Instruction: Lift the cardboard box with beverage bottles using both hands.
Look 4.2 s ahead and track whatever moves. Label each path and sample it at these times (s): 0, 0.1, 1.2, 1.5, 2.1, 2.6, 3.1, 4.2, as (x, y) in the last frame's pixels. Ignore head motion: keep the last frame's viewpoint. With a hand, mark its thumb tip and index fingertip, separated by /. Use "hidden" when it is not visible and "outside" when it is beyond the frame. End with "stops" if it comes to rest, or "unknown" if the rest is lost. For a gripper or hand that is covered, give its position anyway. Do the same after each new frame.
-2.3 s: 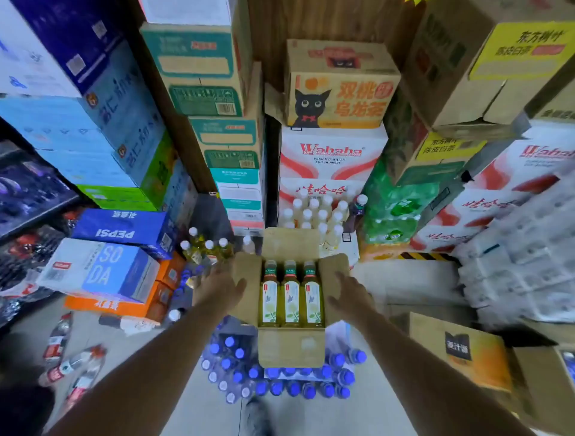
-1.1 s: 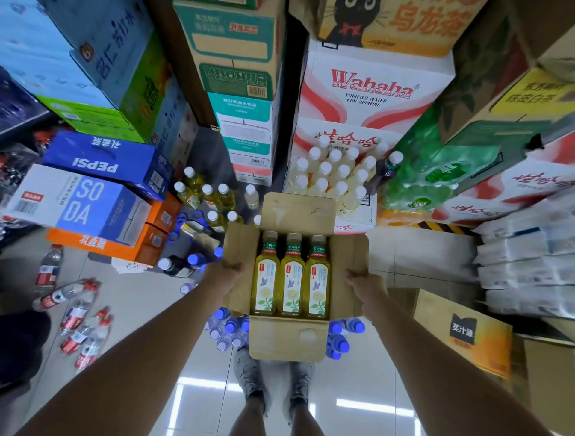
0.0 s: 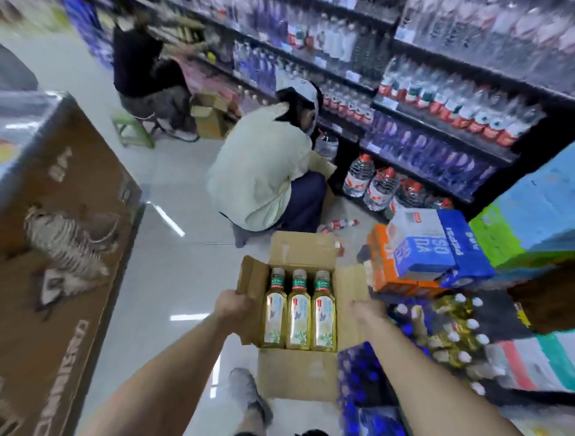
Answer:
open cardboard box: (300, 315) (268, 298) (106, 150) (95, 120) (89, 64) (45, 40) (4, 32) outside
yellow tea bottle with white label: (299, 314) (267, 297) (108, 152) (96, 121) (90, 65) (46, 43) (7, 36) outside
yellow tea bottle with white label: (323, 316) (291, 297) (125, 146) (111, 116) (101, 60) (57, 39) (18, 32) outside
yellow tea bottle with white label: (275, 312) (245, 298) (92, 161) (82, 130) (81, 75) (37, 52) outside outside
left hand: (257, 296)/(250, 303) (225, 281)/(219, 289) (66, 151)/(63, 160) (58, 118)/(55, 125) (61, 67)/(61, 76) (17, 42)/(14, 48) outside outside
right hand: (348, 303)/(354, 309) (315, 283)/(323, 290) (136, 131)/(148, 134) (123, 104)/(131, 108) (105, 48)/(112, 49) (62, 27)/(66, 29) (17, 19)/(24, 21) outside

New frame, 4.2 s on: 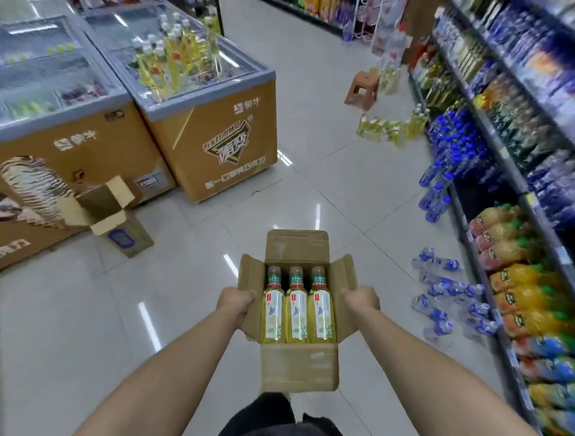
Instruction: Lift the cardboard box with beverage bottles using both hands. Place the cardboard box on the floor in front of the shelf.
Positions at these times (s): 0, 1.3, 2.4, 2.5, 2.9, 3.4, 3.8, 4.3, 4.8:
open cardboard box: (298, 310) (357, 67) (387, 24) (390, 24) (407, 21) (422, 21) (421, 45) (413, 73) (411, 80)
yellow tea bottle with white label: (297, 309) (356, 67) (386, 24) (390, 24) (406, 21) (422, 21) (421, 45) (413, 73) (411, 80)
yellow tea bottle with white label: (321, 309) (367, 67) (392, 27) (395, 27) (411, 24) (426, 25) (423, 50) (414, 77) (413, 84)
yellow tea bottle with white label: (274, 309) (347, 64) (381, 19) (385, 19) (403, 15) (420, 16) (419, 39) (412, 68) (411, 74)
left hand: (256, 295)/(249, 297) (343, 53)/(340, 55) (382, 9)/(380, 11) (386, 10)/(383, 12) (404, 7)/(402, 8) (422, 9)/(420, 9) (419, 36)/(420, 33) (415, 62)/(414, 63) (413, 69)/(411, 71)
right hand: (345, 290)/(351, 297) (377, 59)/(379, 65) (402, 24)/(401, 29) (406, 23)/(404, 28) (421, 21)/(418, 26) (436, 20)/(433, 25) (434, 45)/(431, 50) (422, 75)/(418, 78) (420, 81)/(416, 84)

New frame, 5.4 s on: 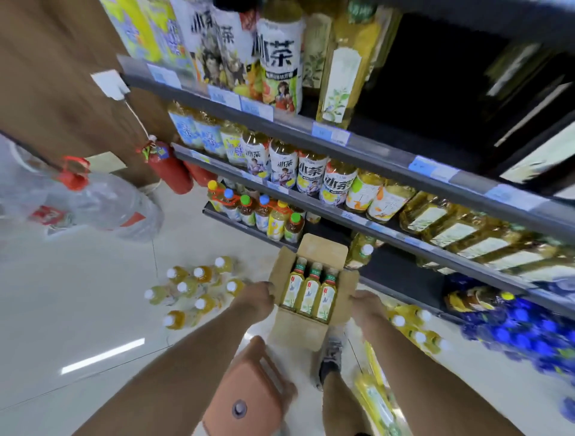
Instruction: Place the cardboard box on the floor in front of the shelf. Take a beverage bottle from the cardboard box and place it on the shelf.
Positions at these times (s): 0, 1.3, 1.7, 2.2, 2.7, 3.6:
left hand: (269, 295)/(272, 290) (332, 234)/(330, 231) (339, 238)/(334, 237) (308, 250)/(309, 248) (303, 267)/(305, 260) (293, 279)/(300, 271)
right hand: (347, 297)/(348, 297) (380, 256)/(372, 257) (379, 260)/(375, 266) (340, 260)/(336, 261) (320, 275)/(319, 273) (311, 275)/(316, 276)

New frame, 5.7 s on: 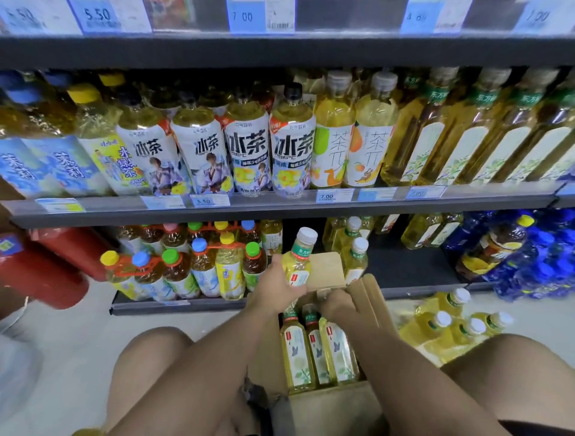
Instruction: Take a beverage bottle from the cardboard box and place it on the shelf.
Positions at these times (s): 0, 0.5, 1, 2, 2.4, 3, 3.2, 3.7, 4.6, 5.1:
yellow tea bottle with white label: (296, 268) (321, 221) outside outside outside outside outside outside outside outside
yellow tea bottle with white label: (337, 343) (375, 266) outside outside outside outside outside outside outside outside
left hand: (308, 289)/(288, 262) (343, 249)/(312, 204) outside outside outside outside outside outside (362, 53)/(372, 30) (288, 296)/(284, 287)
right hand: (324, 305)/(327, 303) (358, 222)/(370, 205) outside outside outside outside outside outside (424, 9)/(416, 29) (317, 297)/(319, 298)

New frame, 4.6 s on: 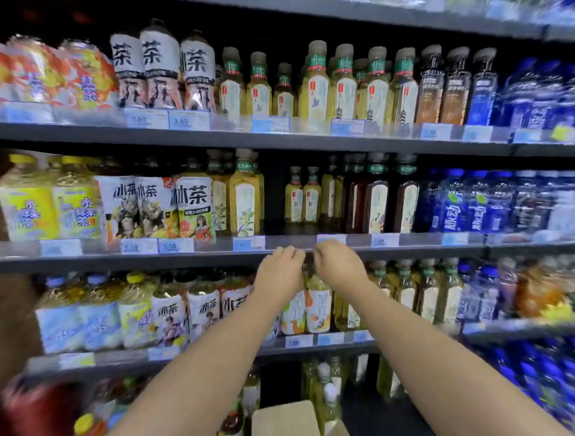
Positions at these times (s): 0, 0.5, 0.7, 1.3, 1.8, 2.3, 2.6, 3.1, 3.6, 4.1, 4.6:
yellow tea bottle with white label: hidden outside outside outside outside outside outside (283, 331) (300, 197) (290, 209) (288, 200)
yellow tea bottle with white label: hidden outside outside outside outside outside outside (326, 361) (337, 191) (320, 204) (320, 201)
left hand: (294, 266)/(298, 256) outside outside outside outside outside outside/(252, 431) (292, 350)/(275, 316) (313, 217)/(292, 186) (305, 212)/(279, 197) (298, 217)/(295, 209)
right hand: (317, 250)/(318, 255) outside outside outside outside outside outside (309, 327)/(321, 319) (327, 178)/(337, 163) (312, 184)/(323, 181) (321, 207)/(322, 202)

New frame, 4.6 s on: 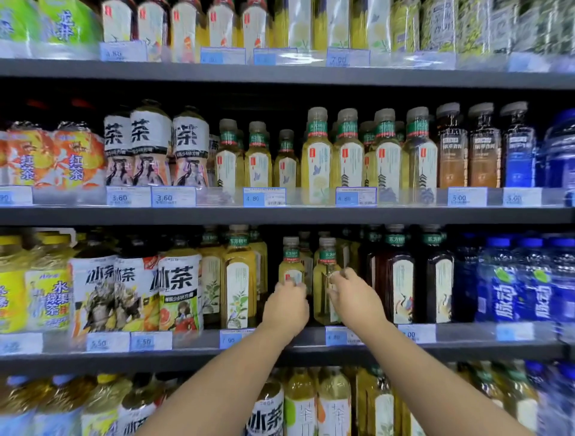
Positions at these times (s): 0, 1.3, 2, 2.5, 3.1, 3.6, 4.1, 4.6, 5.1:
yellow tea bottle with white label: (291, 277) (282, 266) stops
yellow tea bottle with white label: (327, 283) (326, 269) (327, 271) (327, 271) (327, 271) (327, 271) (327, 271) (327, 271) hidden
yellow tea bottle with white label: outside outside outside outside outside outside outside outside (295, 353)
yellow tea bottle with white label: outside outside outside outside outside outside outside outside (366, 350)
left hand: (302, 299)/(299, 286) (291, 301)/(288, 281) (300, 301)/(299, 299) outside outside outside outside outside (320, 338)/(292, 277)
right hand: (330, 287)/(332, 279) (331, 292)/(315, 272) (326, 304)/(329, 292) outside outside outside outside outside (350, 304)/(363, 270)

